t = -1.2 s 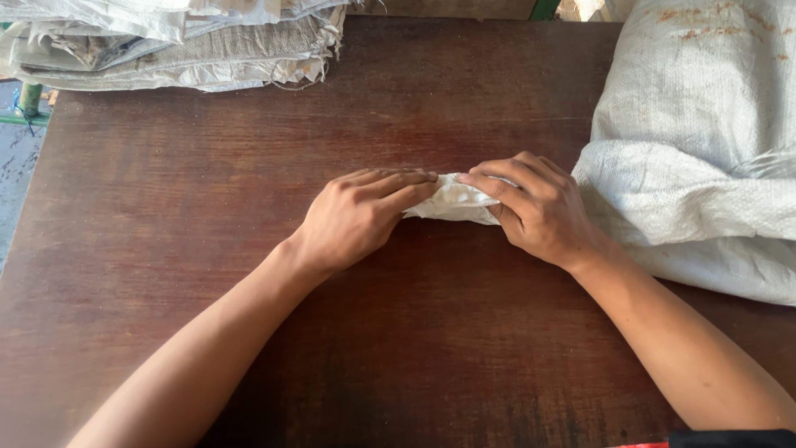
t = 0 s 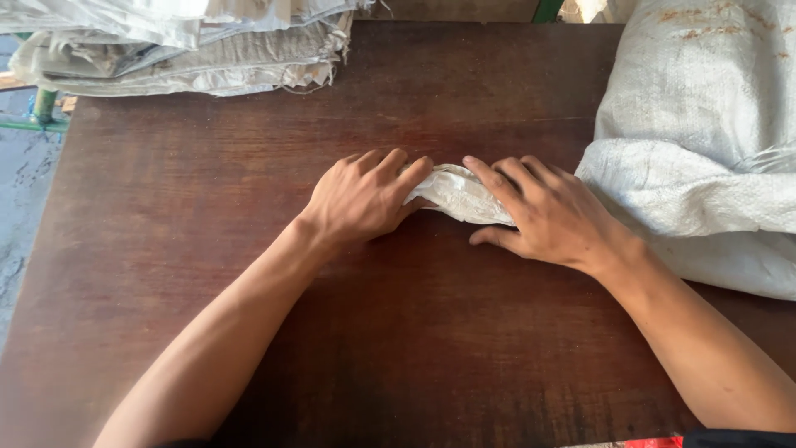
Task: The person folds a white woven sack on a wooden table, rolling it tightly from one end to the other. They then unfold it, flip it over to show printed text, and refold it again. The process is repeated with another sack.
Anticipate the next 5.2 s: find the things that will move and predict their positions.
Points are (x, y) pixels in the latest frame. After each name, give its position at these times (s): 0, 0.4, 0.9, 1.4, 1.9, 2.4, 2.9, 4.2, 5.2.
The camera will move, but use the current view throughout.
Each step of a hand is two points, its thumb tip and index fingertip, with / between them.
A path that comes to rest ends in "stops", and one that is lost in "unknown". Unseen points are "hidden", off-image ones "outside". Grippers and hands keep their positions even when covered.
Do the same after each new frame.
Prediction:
rolled white woven sack: (458, 195) (534, 245) outside outside hidden hidden hidden hidden hidden
large stuffed white sack with rust stains: (705, 143) (705, 143) outside outside outside (682, 128) stops
white sack with gear logo and text: hidden outside outside outside outside outside outside (354, 158) (387, 200)
left hand: (424, 200)/(427, 154) (522, 253)/(519, 177) outside unknown
right hand: (476, 239)/(469, 162) (584, 305)/(580, 240) outside outside (708, 117)/(702, 114) (718, 166)/(735, 164) (556, 302)/(567, 260) (529, 201)/(541, 161) (543, 204)/(543, 164)

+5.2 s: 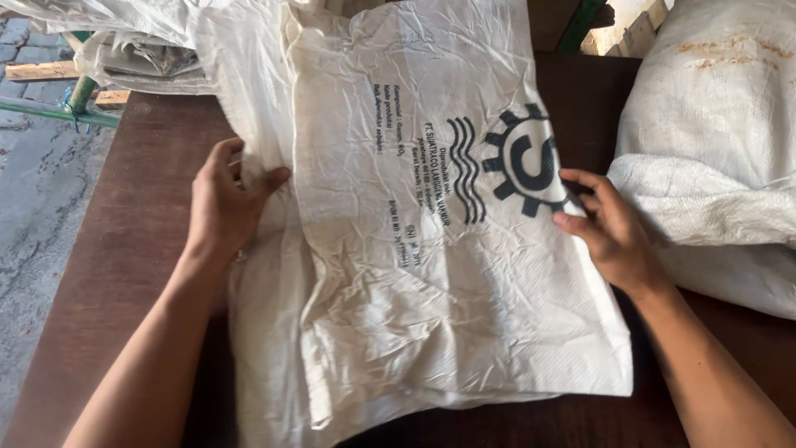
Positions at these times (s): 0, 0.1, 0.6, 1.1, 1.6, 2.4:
left hand: (285, 173)/(238, 140) (290, 177)/(243, 141) (276, 172)/(227, 125) (261, 158)/(212, 108) (278, 209)/(308, 193) (275, 208)/(308, 203)
right hand: (564, 220)/(563, 181) (568, 211)/(558, 183) (566, 237)/(551, 198) (559, 227)/(545, 208) (599, 214)/(556, 188) (554, 212)/(547, 201)

